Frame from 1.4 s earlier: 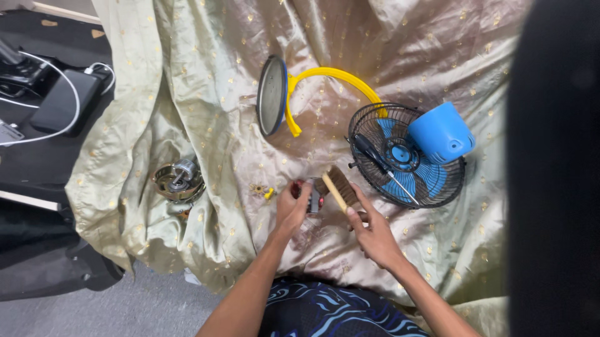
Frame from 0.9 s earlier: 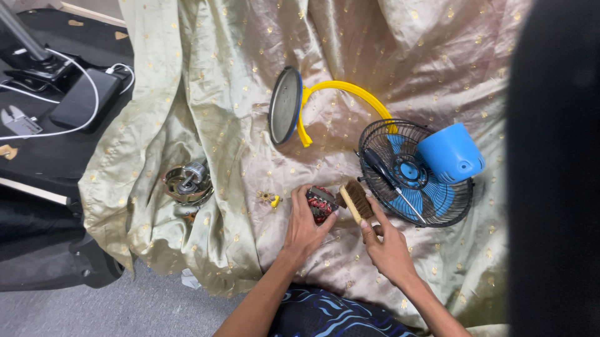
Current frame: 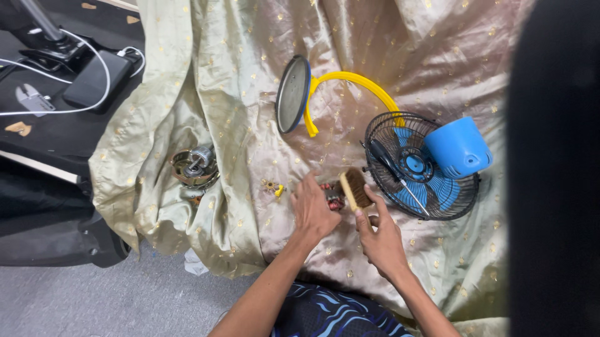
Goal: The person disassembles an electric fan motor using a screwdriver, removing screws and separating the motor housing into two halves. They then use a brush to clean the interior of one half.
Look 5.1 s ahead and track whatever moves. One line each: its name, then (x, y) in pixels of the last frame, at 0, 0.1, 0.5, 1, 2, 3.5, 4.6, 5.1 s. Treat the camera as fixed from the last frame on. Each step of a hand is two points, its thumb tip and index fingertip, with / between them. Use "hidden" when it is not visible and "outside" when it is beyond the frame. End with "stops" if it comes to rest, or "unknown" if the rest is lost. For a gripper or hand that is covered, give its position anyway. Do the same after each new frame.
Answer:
wooden brush with brown bristles: (355, 191) (341, 194) (338, 196) (367, 187) (369, 202) (371, 201) (369, 191) (374, 193)
motor stator with copper windings: (332, 196) (328, 198) (326, 199) (346, 191) (343, 201) (346, 198) (342, 195) (346, 192)
left hand: (334, 212)/(314, 172) (333, 207)/(320, 174) (340, 203)/(318, 176) (344, 210)/(339, 176) (355, 220)/(345, 184) (355, 218)/(347, 183) (353, 211)/(345, 183) (356, 211)/(345, 183)
right hand: (356, 215)/(366, 188) (350, 218)/(356, 188) (346, 219)/(349, 187) (372, 208)/(378, 182) (380, 224)/(382, 197) (381, 221)/(386, 196) (380, 213)/(384, 193) (383, 213)/(386, 199)

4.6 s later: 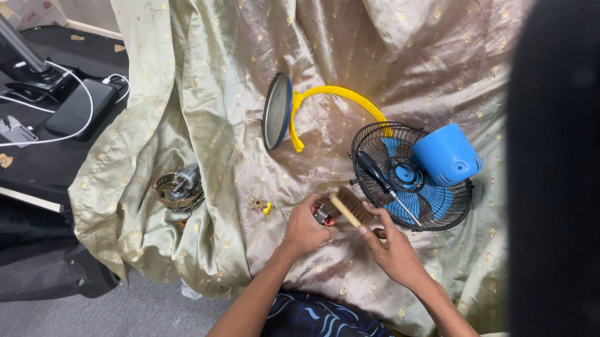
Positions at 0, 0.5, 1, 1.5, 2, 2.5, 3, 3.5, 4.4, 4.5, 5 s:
wooden brush with brown bristles: (351, 208) (356, 209) (350, 206) (344, 209) (351, 204) (336, 203) (327, 204) (312, 212) (307, 211) (320, 201) (304, 213)
motor stator with copper windings: (324, 213) (328, 209) (325, 208) (320, 212) (322, 213) (312, 201) (301, 207) (292, 213) (292, 212) (296, 206) (291, 213)
left hand: (335, 228)/(327, 201) (338, 229)/(327, 200) (336, 225)/(327, 195) (335, 228)/(323, 195) (332, 232)/(322, 199) (327, 217)/(310, 185) (314, 221)/(296, 184) (305, 220)/(292, 188) stops
right hand: (361, 229)/(366, 209) (365, 229)/(369, 215) (359, 226)/(364, 206) (355, 231)/(358, 202) (356, 226)/(363, 201) (349, 229)/(352, 203) (334, 229)/(337, 198) (324, 231)/(323, 200) (325, 231)/(322, 203) (329, 227)/(328, 198) (320, 232)/(317, 203)

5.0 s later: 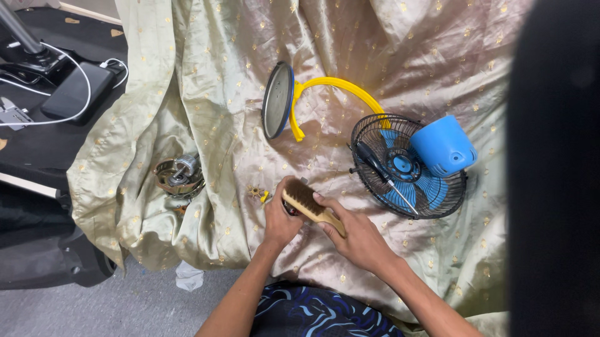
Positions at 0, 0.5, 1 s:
wooden brush with brown bristles: (307, 202) (315, 191) (306, 193)

